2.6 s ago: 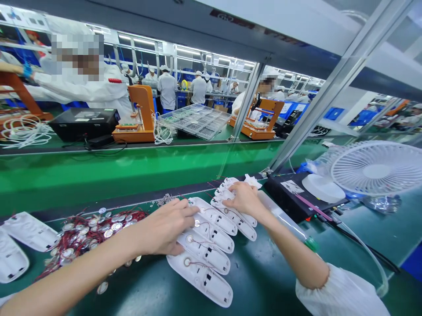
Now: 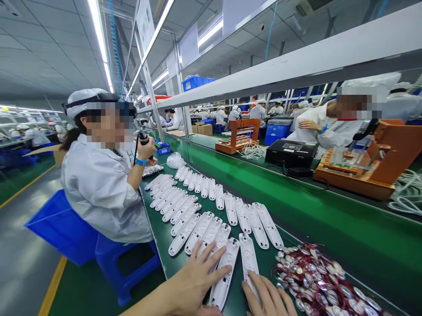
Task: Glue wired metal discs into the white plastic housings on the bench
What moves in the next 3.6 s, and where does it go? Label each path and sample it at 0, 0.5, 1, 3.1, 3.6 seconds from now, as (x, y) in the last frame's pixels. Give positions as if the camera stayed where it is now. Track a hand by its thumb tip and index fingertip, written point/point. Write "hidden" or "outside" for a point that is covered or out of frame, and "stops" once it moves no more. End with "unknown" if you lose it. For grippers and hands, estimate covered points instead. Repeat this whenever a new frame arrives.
row of empty white plastic housings: (218, 250) (214, 250) (216, 249) (202, 239) (202, 237)
left hand: outside/(234, 267) (222, 313)/(231, 265) (189, 249)/(193, 226) (188, 219)/(193, 208) (187, 216)/(191, 205)

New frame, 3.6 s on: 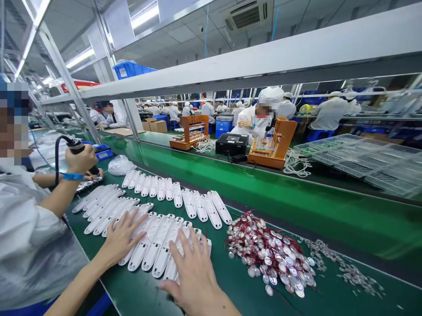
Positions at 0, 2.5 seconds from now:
row of empty white plastic housings: (162, 244) outside
left hand: (142, 228)/(146, 213) outside

